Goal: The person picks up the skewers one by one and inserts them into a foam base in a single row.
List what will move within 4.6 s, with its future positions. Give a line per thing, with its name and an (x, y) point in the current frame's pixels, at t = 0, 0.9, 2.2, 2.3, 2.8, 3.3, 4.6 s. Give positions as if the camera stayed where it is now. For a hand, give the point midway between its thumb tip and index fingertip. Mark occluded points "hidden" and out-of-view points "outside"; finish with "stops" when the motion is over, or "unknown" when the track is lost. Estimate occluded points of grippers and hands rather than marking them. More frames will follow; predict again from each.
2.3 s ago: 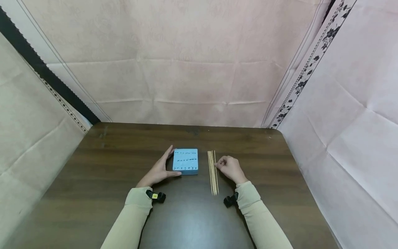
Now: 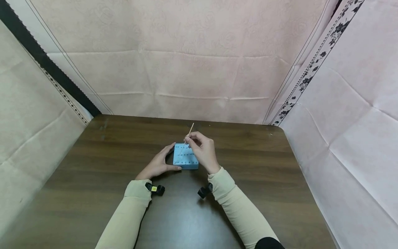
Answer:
wooden skewer: (185, 142) (177, 149) stops
wooden skewer: hidden hidden (215, 168) (216, 167) (216, 167) (227, 162) (230, 162)
right hand: (184, 139) (174, 148) (214, 159) (215, 159) (215, 159) (221, 159) (225, 159)

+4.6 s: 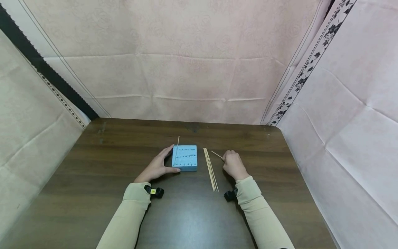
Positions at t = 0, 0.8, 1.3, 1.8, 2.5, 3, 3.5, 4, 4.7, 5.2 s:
wooden skewer: (228, 163) (223, 155) (207, 143) (189, 144) (180, 147) (179, 150) stops
right hand: (223, 160) (217, 147) (205, 136) (189, 137) (179, 145) (177, 148) stops

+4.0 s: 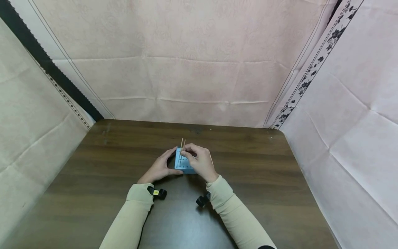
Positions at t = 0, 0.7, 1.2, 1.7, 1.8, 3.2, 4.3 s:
wooden skewer: hidden hidden hidden hidden hidden (215, 171) (227, 164)
right hand: (180, 152) (179, 152) (179, 151) (185, 149) (189, 148) (213, 165) (222, 160)

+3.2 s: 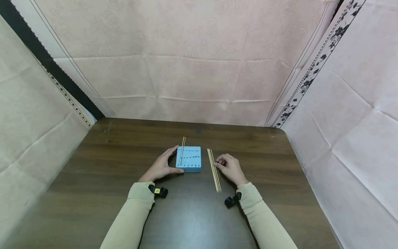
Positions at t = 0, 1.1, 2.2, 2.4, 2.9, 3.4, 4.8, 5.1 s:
wooden skewer: (216, 170) (228, 163) (214, 148) (204, 143) (190, 144) (190, 146) (185, 152) (185, 152)
right hand: (214, 163) (224, 159) (211, 145) (202, 142) (189, 143) (189, 144) (183, 152) (183, 152)

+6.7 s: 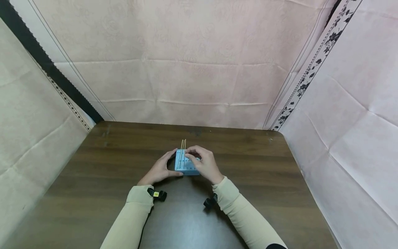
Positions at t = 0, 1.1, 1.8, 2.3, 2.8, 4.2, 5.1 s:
wooden skewer: hidden (213, 173) (214, 172) (216, 171) (220, 167) (219, 158) (202, 149)
right hand: (184, 154) (214, 170) (213, 172) (215, 171) (220, 168) (218, 161) (199, 153)

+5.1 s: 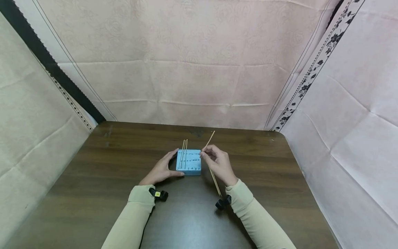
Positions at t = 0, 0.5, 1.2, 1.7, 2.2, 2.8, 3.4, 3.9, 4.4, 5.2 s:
wooden skewer: (203, 149) (197, 150) (193, 153) (189, 158) (194, 152) (189, 158) stops
right hand: (200, 153) (194, 153) (189, 158) (187, 162) (190, 155) (188, 161) (188, 160) (188, 158) (188, 157) (199, 159)

